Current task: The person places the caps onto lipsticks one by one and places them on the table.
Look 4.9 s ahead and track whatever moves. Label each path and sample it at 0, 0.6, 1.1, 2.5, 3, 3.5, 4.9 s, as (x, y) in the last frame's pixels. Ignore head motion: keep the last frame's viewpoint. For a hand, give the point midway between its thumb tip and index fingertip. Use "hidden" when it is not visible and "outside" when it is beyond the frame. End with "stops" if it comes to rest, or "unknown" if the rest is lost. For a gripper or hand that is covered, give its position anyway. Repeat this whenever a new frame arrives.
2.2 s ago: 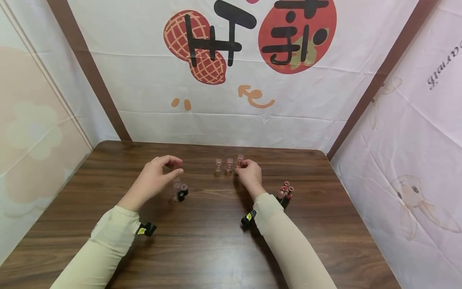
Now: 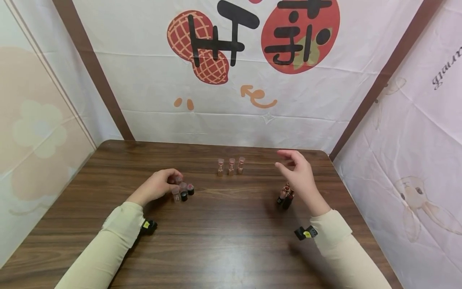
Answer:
clear lipstick cap: (178, 180) (174, 174) (178, 169) (195, 173) (198, 174) (204, 177) (226, 161)
rose-gold lipstick: (292, 193) (292, 193) (292, 193) (295, 189) (293, 172) (265, 169) (228, 176)
left hand: (172, 182) (168, 175) (171, 171) (188, 176) (191, 177) (197, 179) (219, 164)
right hand: (267, 158) (280, 171) (289, 179) (284, 191) (281, 176) (254, 175) (216, 181)

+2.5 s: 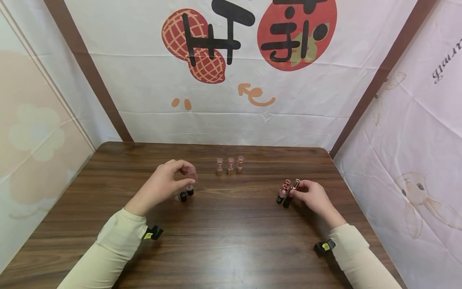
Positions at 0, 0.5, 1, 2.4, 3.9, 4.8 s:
clear lipstick cap: (192, 173) (195, 174) (201, 177) (223, 161) (220, 166) (221, 171)
rose-gold lipstick: (295, 187) (292, 170) (263, 168) (226, 176) (221, 175) (221, 179)
left hand: (186, 177) (189, 178) (195, 179) (217, 164) (211, 171) (179, 175)
right hand: (284, 190) (280, 175) (252, 174) (215, 181) (210, 179) (211, 179)

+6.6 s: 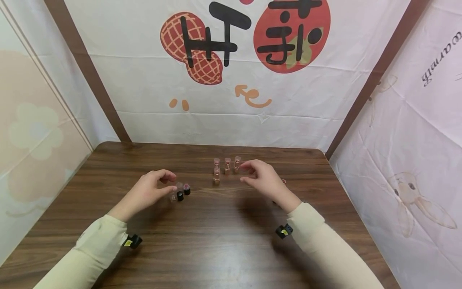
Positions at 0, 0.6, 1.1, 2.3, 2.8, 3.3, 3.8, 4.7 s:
clear lipstick cap: (173, 197) (173, 197) (172, 194) (178, 178) (186, 169) (199, 162) (210, 157) (219, 154)
rose-gold lipstick: (283, 183) (283, 183) (283, 183) (283, 184) (285, 175) (276, 165) (244, 166) (221, 169)
left hand: (167, 183) (163, 193) (164, 195) (171, 180) (178, 172) (190, 164) (201, 160) (211, 155)
right hand: (231, 173) (266, 166) (275, 180) (270, 189) (275, 180) (265, 172) (234, 171) (210, 173)

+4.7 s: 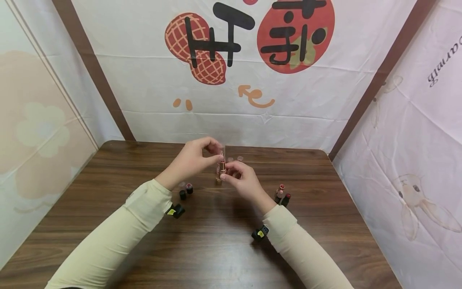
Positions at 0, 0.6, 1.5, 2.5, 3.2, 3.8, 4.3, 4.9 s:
clear lipstick cap: (222, 153) (223, 155) (224, 154) (231, 163) (230, 171) stops
rose-gold lipstick: (223, 169) (224, 167) (224, 166) (231, 171) (230, 178) stops
left hand: (213, 154) (216, 159) (215, 160) (204, 167) (188, 169) (184, 169) (179, 172) (173, 180)
right hand: (213, 172) (213, 168) (213, 167) (220, 172) (221, 177) (221, 180) (232, 173) (261, 173)

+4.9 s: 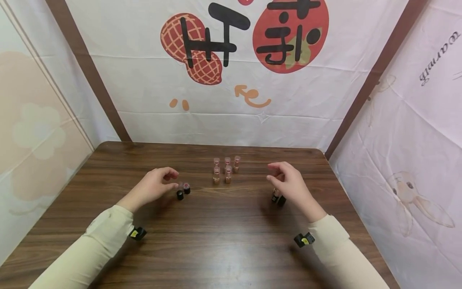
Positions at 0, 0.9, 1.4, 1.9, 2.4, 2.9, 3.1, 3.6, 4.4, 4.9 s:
black lipstick cap: (180, 195) (180, 194) (180, 193) (178, 193) (181, 192) (188, 187) (190, 185) (196, 177) (207, 166) (213, 165)
black lipstick with red tip: (281, 201) (281, 201) (282, 200) (283, 199) (282, 199) (282, 199) (284, 197) (284, 182) (241, 177) (226, 179)
left hand: (169, 180) (170, 196) (172, 197) (170, 196) (174, 194) (180, 189) (182, 187) (190, 180) (200, 169) (207, 169)
right hand: (257, 172) (275, 185) (274, 193) (271, 197) (272, 198) (272, 200) (274, 199) (272, 187) (231, 183) (216, 185)

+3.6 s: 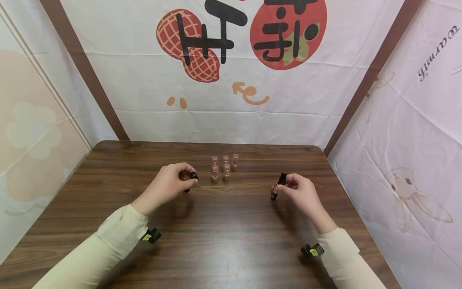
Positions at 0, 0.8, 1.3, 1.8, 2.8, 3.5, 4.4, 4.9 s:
black lipstick cap: (193, 176) (205, 165) (211, 163) (213, 166) (218, 168) (221, 173) (236, 167) (238, 167)
black lipstick with red tip: (282, 180) (240, 176) (224, 178) (217, 178) (218, 177) (221, 181) (234, 174) (236, 174)
left hand: (188, 179) (198, 168) (205, 167) (207, 168) (211, 172) (211, 177) (185, 179) (183, 180)
right hand: (271, 185) (230, 181) (214, 184) (207, 184) (207, 180) (210, 183) (224, 174) (226, 174)

